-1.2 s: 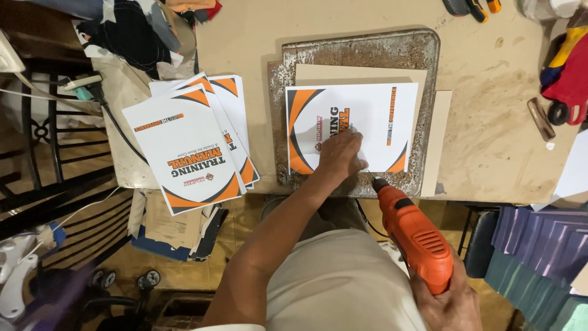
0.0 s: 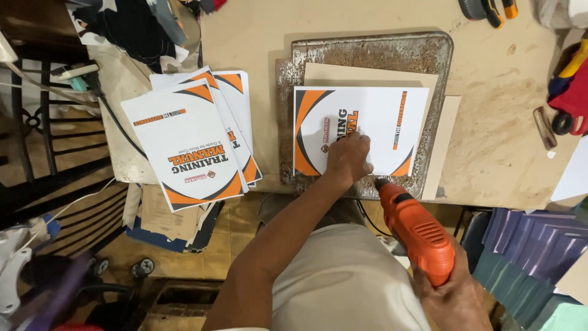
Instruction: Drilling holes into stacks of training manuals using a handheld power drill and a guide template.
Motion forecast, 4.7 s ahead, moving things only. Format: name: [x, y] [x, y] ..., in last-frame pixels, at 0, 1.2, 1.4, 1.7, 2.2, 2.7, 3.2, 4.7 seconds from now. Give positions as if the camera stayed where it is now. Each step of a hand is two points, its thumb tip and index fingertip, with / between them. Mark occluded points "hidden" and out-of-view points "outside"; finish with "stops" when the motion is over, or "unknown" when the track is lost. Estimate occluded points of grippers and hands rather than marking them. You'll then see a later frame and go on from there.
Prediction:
orange power drill: [418, 232] [408, 221] [405, 219] [405, 219] [411, 226] [398, 258] [377, 252] [373, 236]
left hand: [365, 162]/[363, 153] [368, 162]/[363, 149] [369, 162]/[363, 149] [369, 163]/[363, 152] [368, 162]/[363, 149] [347, 155]/[350, 150] [339, 170]/[340, 145] [337, 164]/[340, 147]
right hand: [417, 268]/[448, 234] [408, 259]/[429, 223] [409, 257]/[425, 220] [406, 257]/[427, 220] [407, 260]/[433, 228] [390, 292]/[425, 270] [371, 287]/[401, 258] [369, 274]/[400, 240]

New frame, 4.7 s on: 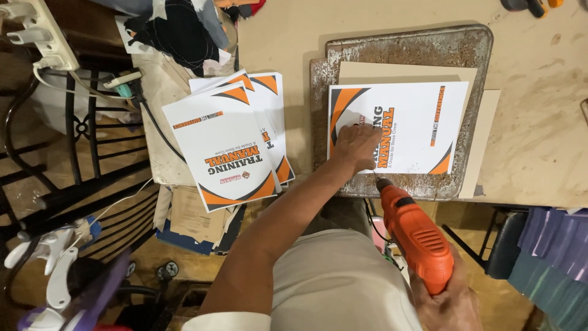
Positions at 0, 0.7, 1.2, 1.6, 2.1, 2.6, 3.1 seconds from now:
orange power drill: [417, 235] [412, 227] [408, 224] [405, 223] [401, 220] [429, 236] [574, 173]
left hand: [370, 164]/[373, 147] [368, 160]/[375, 144] [369, 157]/[378, 140] [369, 156]/[377, 140] [369, 158]/[375, 144] [366, 158]/[373, 145] [350, 139]/[334, 124]
right hand: [416, 274]/[446, 240] [411, 262]/[436, 230] unknown

